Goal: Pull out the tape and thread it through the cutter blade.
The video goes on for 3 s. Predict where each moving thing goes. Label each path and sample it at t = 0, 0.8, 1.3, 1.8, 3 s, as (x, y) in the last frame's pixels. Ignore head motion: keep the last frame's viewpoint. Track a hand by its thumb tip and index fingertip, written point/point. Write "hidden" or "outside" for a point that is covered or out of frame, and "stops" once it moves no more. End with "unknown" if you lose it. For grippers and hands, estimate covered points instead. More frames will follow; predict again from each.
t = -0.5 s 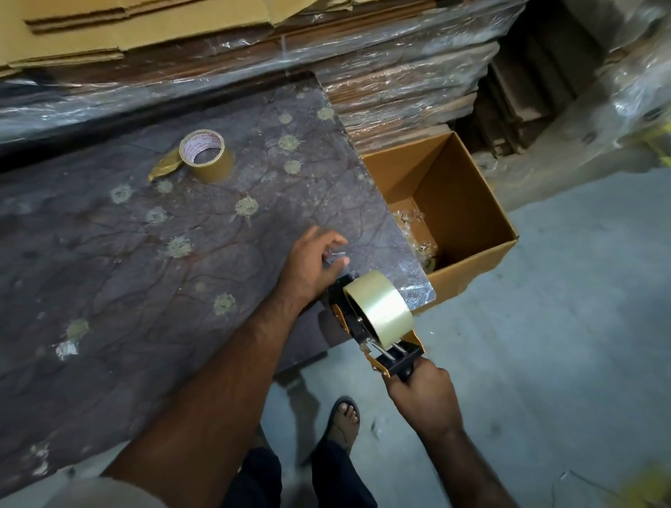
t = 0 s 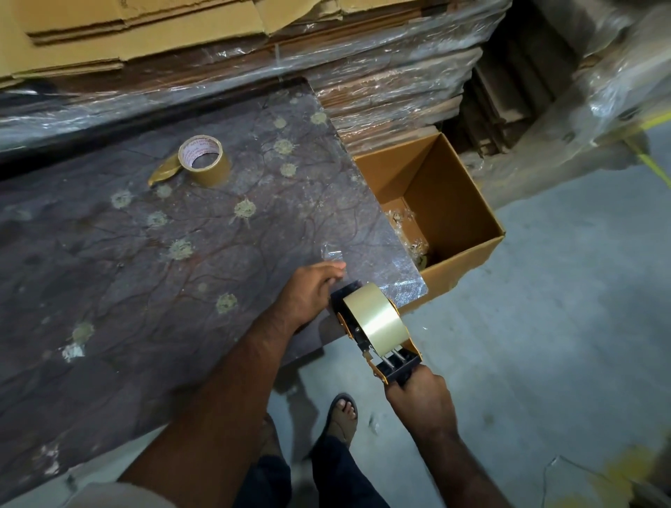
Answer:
orange tape dispenser with clear tape roll: (377, 335) (385, 357) (409, 355) (386, 320) (296, 210)
left hand: (327, 280)/(340, 271) (312, 294)/(343, 277) (324, 285)/(347, 275) (267, 291)/(290, 270) (170, 325)/(177, 301)
right hand: (386, 375)/(401, 386) (372, 406)/(383, 414) (394, 402)/(409, 416) (348, 373)/(377, 391) (296, 255)/(321, 249)

